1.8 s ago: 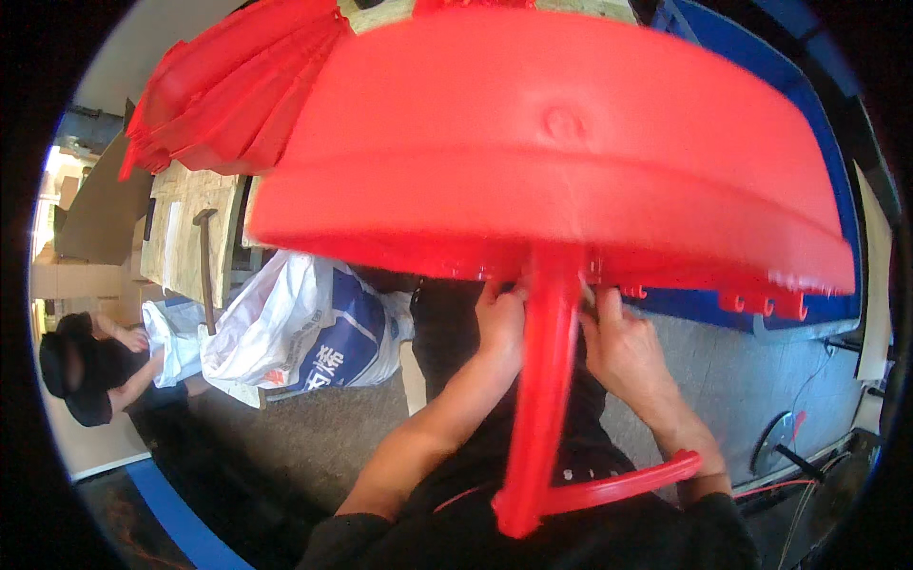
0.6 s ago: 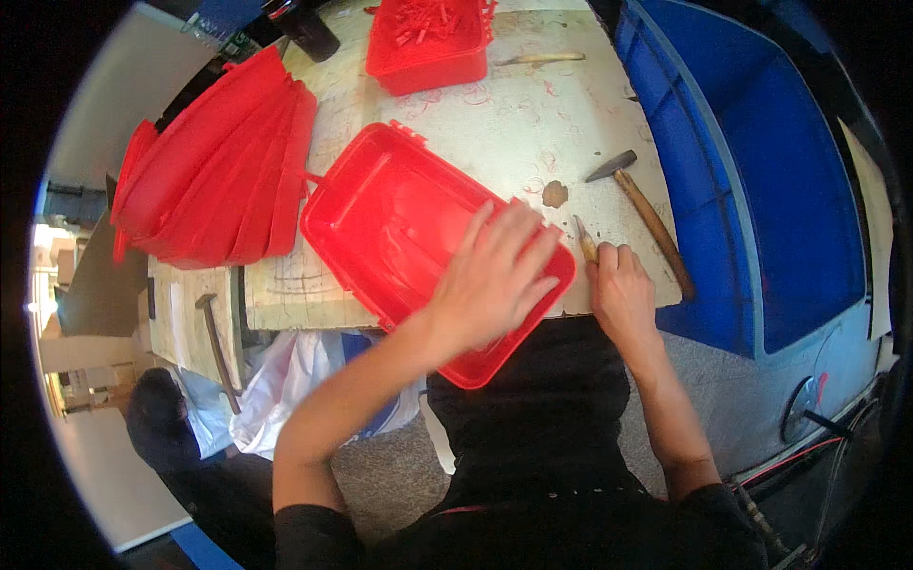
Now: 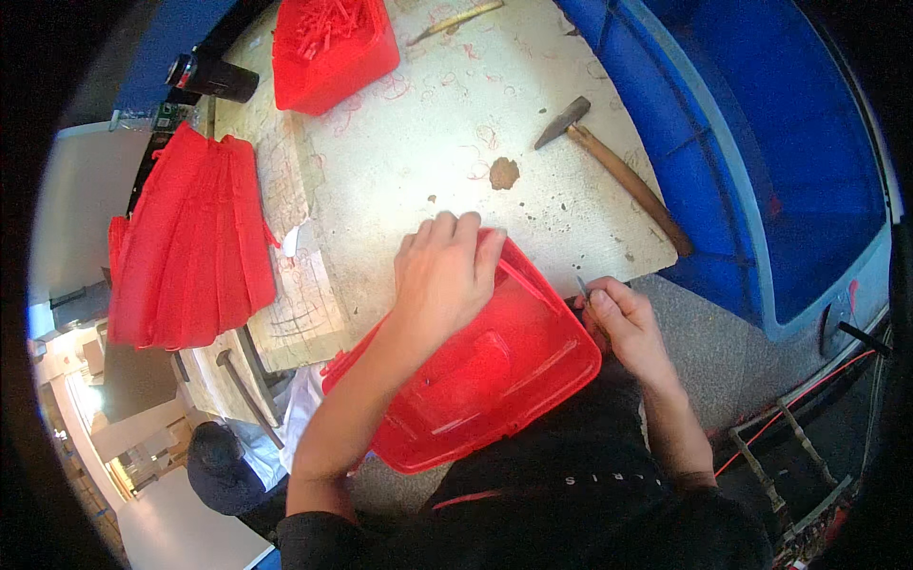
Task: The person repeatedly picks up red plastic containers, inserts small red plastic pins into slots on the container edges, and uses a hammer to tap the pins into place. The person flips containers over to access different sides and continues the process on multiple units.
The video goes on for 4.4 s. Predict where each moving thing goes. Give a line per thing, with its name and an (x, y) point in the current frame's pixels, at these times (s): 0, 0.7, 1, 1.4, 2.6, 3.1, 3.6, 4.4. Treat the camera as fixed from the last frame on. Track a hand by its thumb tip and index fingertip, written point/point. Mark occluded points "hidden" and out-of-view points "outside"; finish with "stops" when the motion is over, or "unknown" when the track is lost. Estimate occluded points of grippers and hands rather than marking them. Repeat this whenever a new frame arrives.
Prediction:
red plastic toolbox lid: (464, 356) (467, 367) (466, 361) (464, 365) (470, 381) (483, 382) (447, 322) (423, 254)
yellow-handled trimming knife: (585, 292) (561, 291) (576, 312) hidden hidden hidden (714, 307) (571, 219)
left hand: (486, 237)/(472, 226) (505, 263)/(497, 256) (505, 265)/(496, 257) (508, 261)/(493, 259) (517, 252)/(510, 252) (511, 257)/(500, 256) (359, 228)/(359, 202) (397, 170)/(365, 143)
right hand: (588, 295)/(578, 310) (565, 290)/(564, 307) (582, 317)/(582, 332) (635, 384)/(632, 381) (642, 374)/(654, 370) (618, 346)/(626, 332) (684, 304)/(692, 311) (577, 220)/(573, 247)

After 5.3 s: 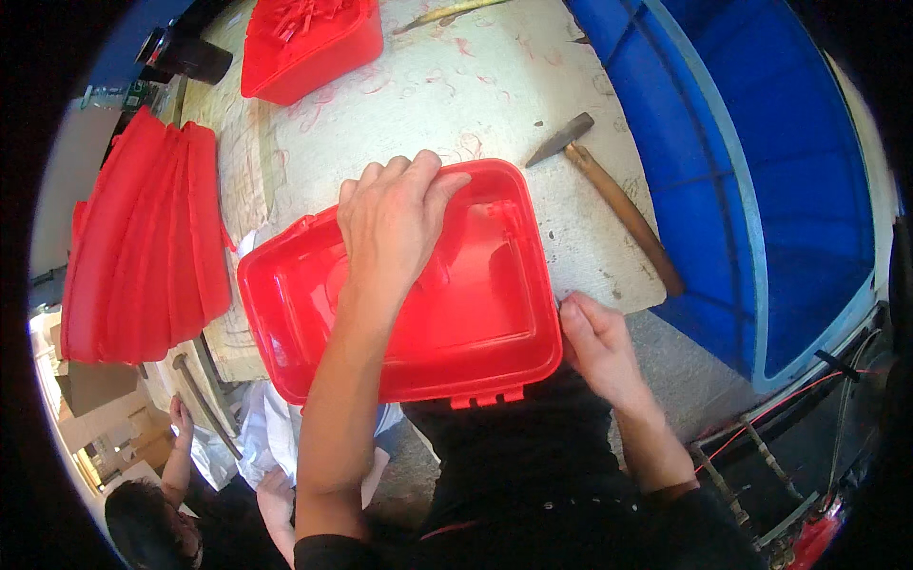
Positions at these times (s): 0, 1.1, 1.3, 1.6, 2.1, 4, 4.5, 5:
red plastic toolbox lid: (404, 289) (414, 329) (419, 328) (421, 324) (434, 321) (393, 241) stops
yellow-handled trimming knife: (559, 305) (600, 317) (608, 319) (617, 324) (647, 336) hidden hidden hidden
left hand: (459, 180)/(428, 182) (475, 203)/(452, 202) (476, 203)/(450, 203) (475, 204)/(450, 201) (470, 207)/(443, 203) (306, 399)/(308, 399) (304, 404)/(302, 408) (263, 446)/(264, 451)
right hand: (566, 309)/(561, 336) (598, 260)/(605, 273) (609, 295)/(616, 304) (621, 338)/(626, 341) (636, 355)/(649, 349) (638, 272)/(631, 251) (591, 356)/(584, 344) (400, 460)/(384, 451)

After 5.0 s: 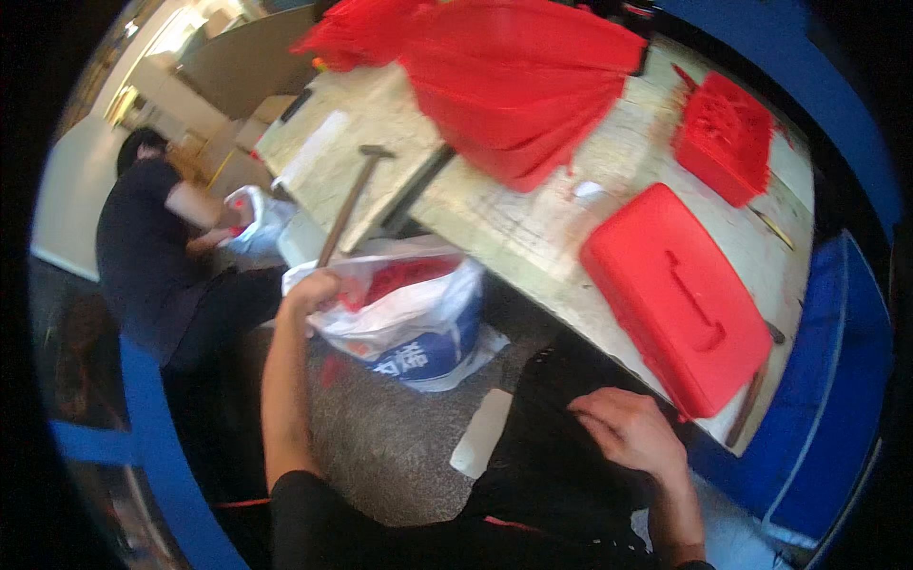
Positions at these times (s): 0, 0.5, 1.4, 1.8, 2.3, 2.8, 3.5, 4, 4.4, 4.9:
red plastic toolbox lid: (676, 299) (676, 299) (653, 320) (670, 313) (722, 424) (669, 382) (678, 385) (638, 412) (637, 423) (625, 426)
red plastic carry handle: hidden (589, 421) (702, 440) (742, 412) (865, 349) (704, 446) (697, 455) (632, 462) (620, 468) (608, 470)
left hand: (349, 287)/(345, 291) (563, 381)/(559, 385) (677, 278)/(669, 261) (584, 273)/(612, 266) (728, 431)/(726, 373) (621, 367)/(635, 367) (625, 405)/(631, 378) (714, 358)/(696, 350) (716, 361)/(696, 352) (697, 378)/(689, 371)
right hand: (587, 422)/(581, 406) (606, 427)/(615, 377) (711, 431)/(711, 410) (735, 422)/(736, 398) (859, 388)/(861, 365) (723, 433)/(710, 448) (690, 465)/(688, 460) (620, 483)/(622, 482) (600, 488)/(613, 488) (586, 486)/(604, 491)

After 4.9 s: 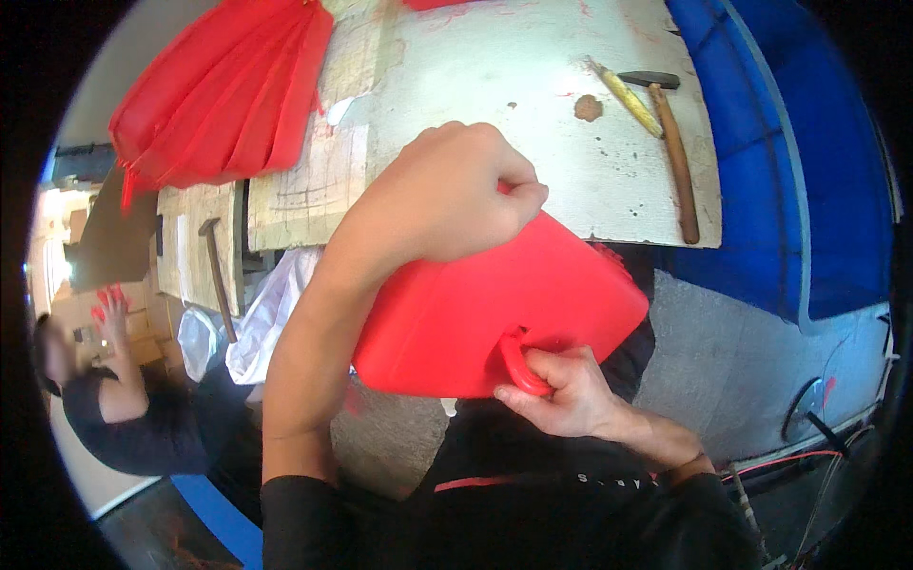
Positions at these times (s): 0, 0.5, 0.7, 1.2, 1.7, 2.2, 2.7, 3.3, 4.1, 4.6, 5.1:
red plastic toolbox lid: (499, 306) (508, 311) (512, 304) (511, 342) (497, 369) (510, 358) (420, 236) (477, 226) (465, 211) (477, 214) (481, 213)
yellow-handled trimming knife: (626, 98) (626, 98) (626, 98) (626, 98) (626, 98) (626, 98) (626, 98) (604, 79) (575, 244) (589, 267) (590, 238)
red plastic carry handle: (519, 365) (528, 382) (520, 368) (542, 397) (531, 424) (545, 418) (472, 299) (458, 238) (528, 238) (549, 248) (553, 247)
left hand: (523, 199)/(518, 196) (522, 180)/(507, 187) (526, 165)/(501, 184) (527, 274)/(544, 231) (464, 314)/(472, 274) (463, 346)/(473, 290) (253, 327)/(282, 269) (374, 100)/(400, 95) (370, 63)/(407, 57) (381, 50)/(422, 46) (389, 42)/(429, 38)
right hand: (499, 397)/(531, 390) (517, 411)/(545, 393) (509, 404)/(538, 383) (519, 418)/(545, 413) (515, 443)/(560, 442) (528, 433)/(567, 424) (495, 381)/(504, 284) (623, 98)/(622, 87) (574, 252)/(577, 253) (589, 280)/(593, 277) (590, 248)/(596, 253)

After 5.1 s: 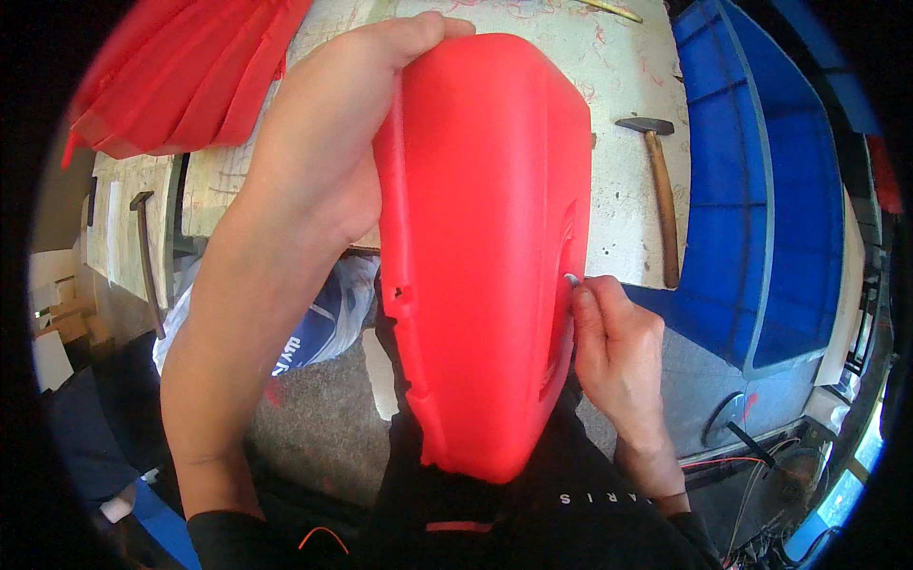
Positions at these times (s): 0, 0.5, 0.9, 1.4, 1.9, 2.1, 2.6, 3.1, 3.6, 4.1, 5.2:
red plastic toolbox lid: (485, 256) (482, 257) (473, 255) (478, 263) (470, 261) (387, 204) hidden outside outside hidden hidden
red plastic toolbox lid: (740, 220) (740, 220) (740, 220) (740, 220) (740, 220) (740, 220) (740, 220) (740, 220) (740, 220) (684, 262) (393, 170)
yellow-handled trimming knife: (575, 282) (566, 334) (569, 284) (564, 326) (560, 305) (608, 216) (552, 147) stops
red plastic carry handle: (559, 306) (559, 311) (556, 311) (557, 316) (520, 297) hidden hidden hidden hidden hidden hidden
left hand: (424, 26)/(467, 35) (423, 29)/(462, 39) (420, 31)/(456, 40) (424, 37)/(459, 47) (434, 265)/(429, 236) (306, 438)/(304, 352) unknown
right hand: (576, 295)/(579, 299) (568, 350)/(573, 348) (573, 304)/(581, 297) (568, 339)/(570, 343) (542, 313)/(562, 301) (583, 224)/(595, 224) (710, 295)/(706, 272) (722, 187)/(733, 165) (674, 145)/(680, 136) (660, 210)/(663, 211) (415, 241)/(406, 225)

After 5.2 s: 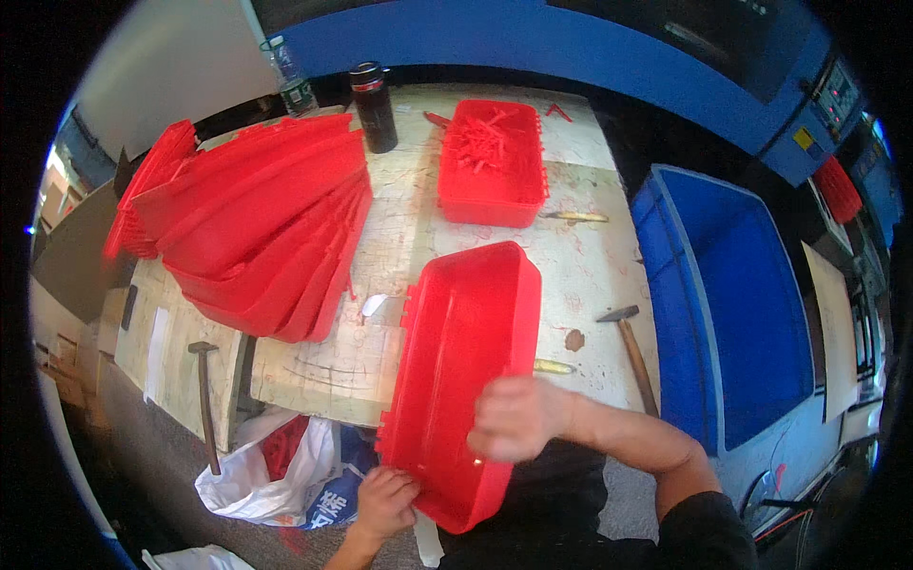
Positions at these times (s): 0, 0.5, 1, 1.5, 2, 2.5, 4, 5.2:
red plastic toolbox lid: (459, 385) (464, 355) (466, 350) (466, 350) (466, 350) (462, 345) (450, 332) (472, 331)
L-shaped red plastic pin: hidden (485, 155) (539, 237) (573, 416) (617, 426) (550, 482) (533, 467) (518, 459)
left hand: (414, 502)/(424, 486) (479, 493)/(490, 465) (485, 346)/(472, 307) (547, 434)/(545, 423) (490, 453)/(499, 472) (493, 456)/(506, 452) (494, 439)/(497, 432) (513, 456)/(513, 459)
right hand: (487, 431)/(484, 424) (496, 165)/(492, 159) (566, 245)/(555, 233) (562, 427)/(561, 417) (626, 416)/(608, 417) (547, 464)/(543, 472) (534, 449)/(529, 461) (521, 453)/(521, 463)

